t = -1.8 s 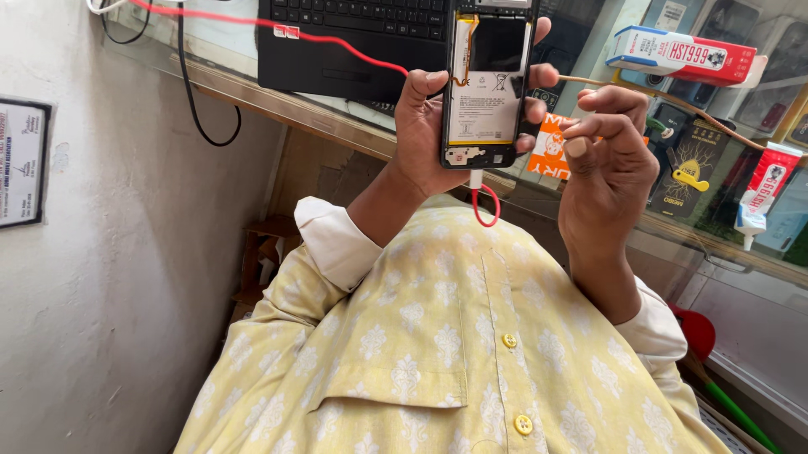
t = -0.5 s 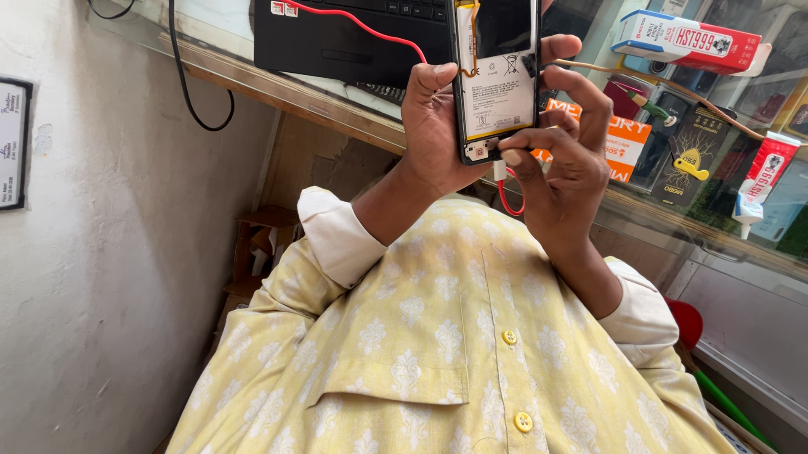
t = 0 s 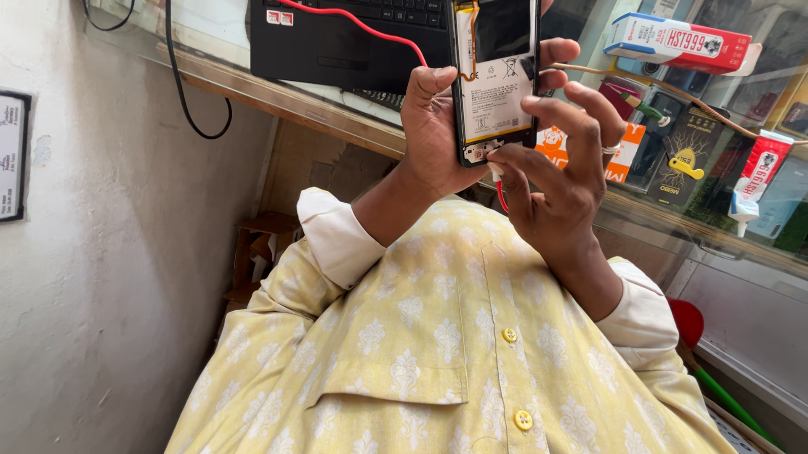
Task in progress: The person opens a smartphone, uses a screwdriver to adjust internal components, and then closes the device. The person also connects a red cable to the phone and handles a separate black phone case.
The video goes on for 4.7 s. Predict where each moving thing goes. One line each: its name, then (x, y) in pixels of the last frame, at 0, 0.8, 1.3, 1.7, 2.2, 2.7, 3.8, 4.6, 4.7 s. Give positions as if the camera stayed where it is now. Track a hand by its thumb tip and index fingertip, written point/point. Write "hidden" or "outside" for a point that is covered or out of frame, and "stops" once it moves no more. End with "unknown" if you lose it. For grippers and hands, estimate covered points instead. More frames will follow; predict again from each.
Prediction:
black smartphone: (496, 63) (499, 66) (496, 62) (513, 41) (495, 45) (469, 40) (463, 31) (475, 36) (475, 37)
green-handled screwdriver: (641, 107) (641, 107) (641, 107) (641, 107) (647, 103) (627, 149) (544, 174) (540, 161) (540, 158)
red charging cable: (379, 34) (379, 41) (375, 43) (400, 37) (395, 31) (385, 11) (384, 6) (376, 12) (379, 11)
left hand: (444, 67)/(537, 24) (448, 73)/(546, 20) (455, 66)/(530, 23) (513, 130)/(521, 24) (508, 160)/(502, 34) (487, 148)/(473, 32) (467, 142)/(489, 46) (441, 88)/(481, 30) (442, 88)/(481, 35)
right hand: (489, 157)/(497, 154) (493, 153)/(548, 78) (500, 148)/(493, 130) (519, 134)/(507, 122) (638, 107)/(656, 92) (616, 152)/(627, 145) (538, 185)/(551, 170) (528, 159)/(549, 158) (525, 161)/(545, 159)

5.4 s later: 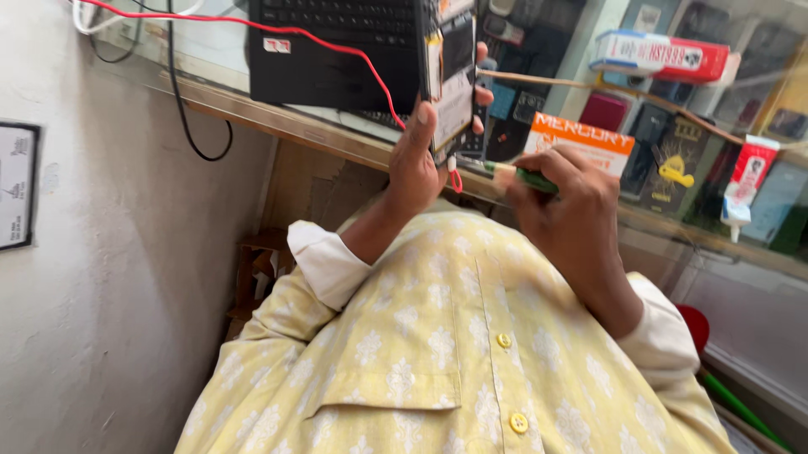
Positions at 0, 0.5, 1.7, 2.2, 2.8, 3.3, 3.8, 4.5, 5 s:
black smartphone: (449, 66) (448, 62) (286, 64) (341, 73) (416, 63) (438, 73) (502, 98) (505, 114) (509, 121)
black phone back cover: (478, 116) (478, 116) (478, 116) (503, 121) (509, 121) (565, 109) (493, 95) (493, 103) (515, 97)
green-handled screwdriver: (513, 173) (506, 172) (598, 124) (634, 102) stops
red charging cable: (360, 53) (354, 61) (374, 180) (409, 190) (346, 43) (335, 68) (360, 68) (362, 78) (364, 74)
orange Mercury card: (577, 149) (577, 149) (577, 149) (591, 136) (595, 144) stops
left hand: (421, 105)/(459, 63) (420, 103)/(452, 53) (319, 123)/(315, 49) (351, 134)/(357, 51) (374, 105)/(427, 45) (393, 101)/(450, 66) (449, 119)/(493, 127) (463, 136)/(509, 133) (463, 137)/(516, 137)
right hand: (507, 174)/(516, 168) (496, 175)/(502, 159) (555, 124)/(567, 101) (481, 166)/(508, 147) (497, 160)/(517, 105) (571, 119)/(628, 59) (496, 86)/(576, 22) (565, 72)/(561, 55) (597, 68)/(575, 63)

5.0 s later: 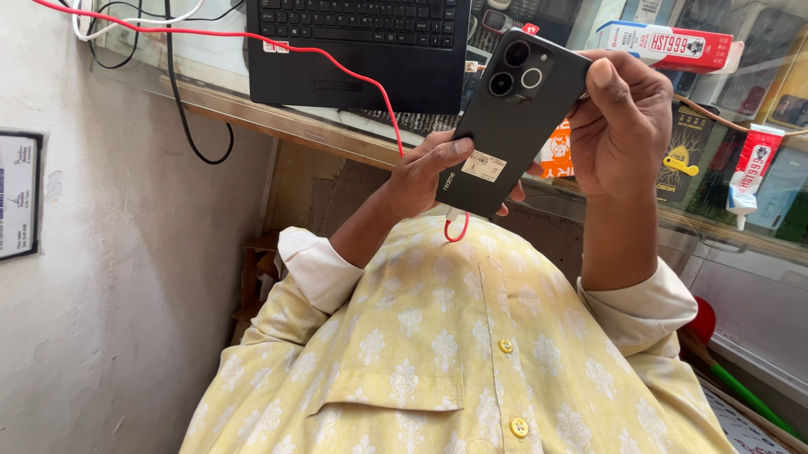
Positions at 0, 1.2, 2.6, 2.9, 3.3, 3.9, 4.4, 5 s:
black smartphone: (510, 124) (497, 121) (500, 149) (492, 152) (489, 147) (476, 119) (449, 82) (445, 79)
black phone back cover: (510, 124) (498, 122) (499, 164) (490, 169) (493, 164) (478, 133) (444, 94) (440, 94)
red charging cable: (366, 79) (349, 87) (336, 96) (331, 103) (337, 104) (336, 103) (334, 81) (346, 80)
left hand: (465, 141)/(517, 139) (458, 106)/(481, 140) (485, 141)/(489, 155) (482, 142)/(488, 143) (477, 135)/(489, 139) (467, 108)/(482, 105) (433, 66)/(451, 68) (426, 61)/(451, 67)
right hand: (597, 71)/(575, 66) (590, 80)/(581, 60) (508, 98)/(530, 68) (509, 97)/(519, 75) (549, 90)/(532, 81) (528, 99)/(524, 92) (463, 145)/(472, 112) (463, 150)/(495, 76)

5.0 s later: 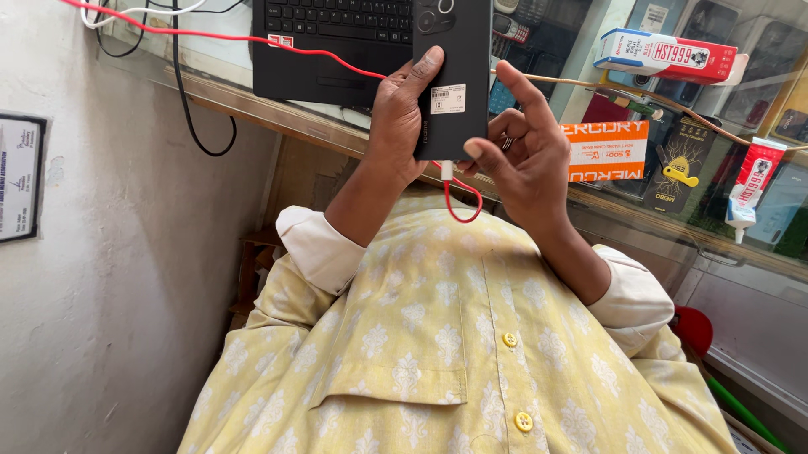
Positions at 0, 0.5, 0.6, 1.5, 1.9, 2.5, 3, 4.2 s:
black smartphone: (452, 69) (453, 73) (456, 73) (538, 81) (516, 94) (480, 115) (482, 118) (480, 145)
red charging cable: (351, 68) (349, 64) (352, 64) (344, 97) (334, 97) (342, 102) (346, 103) (346, 114)
left hand: (433, 51)/(458, 57) (459, 74)/(459, 61) (462, 76)/(462, 63) (485, 98)/(483, 53) (479, 99)/(484, 86) (454, 108)/(460, 100) (455, 113)/(461, 103) (461, 135)/(460, 124)
right hand: (469, 141)/(502, 67) (481, 126)/(514, 70) (488, 116)/(531, 61) (544, 109)/(540, 78) (523, 111)/(515, 88) (502, 128)/(501, 115) (500, 134)/(500, 122) (485, 159)/(492, 151)

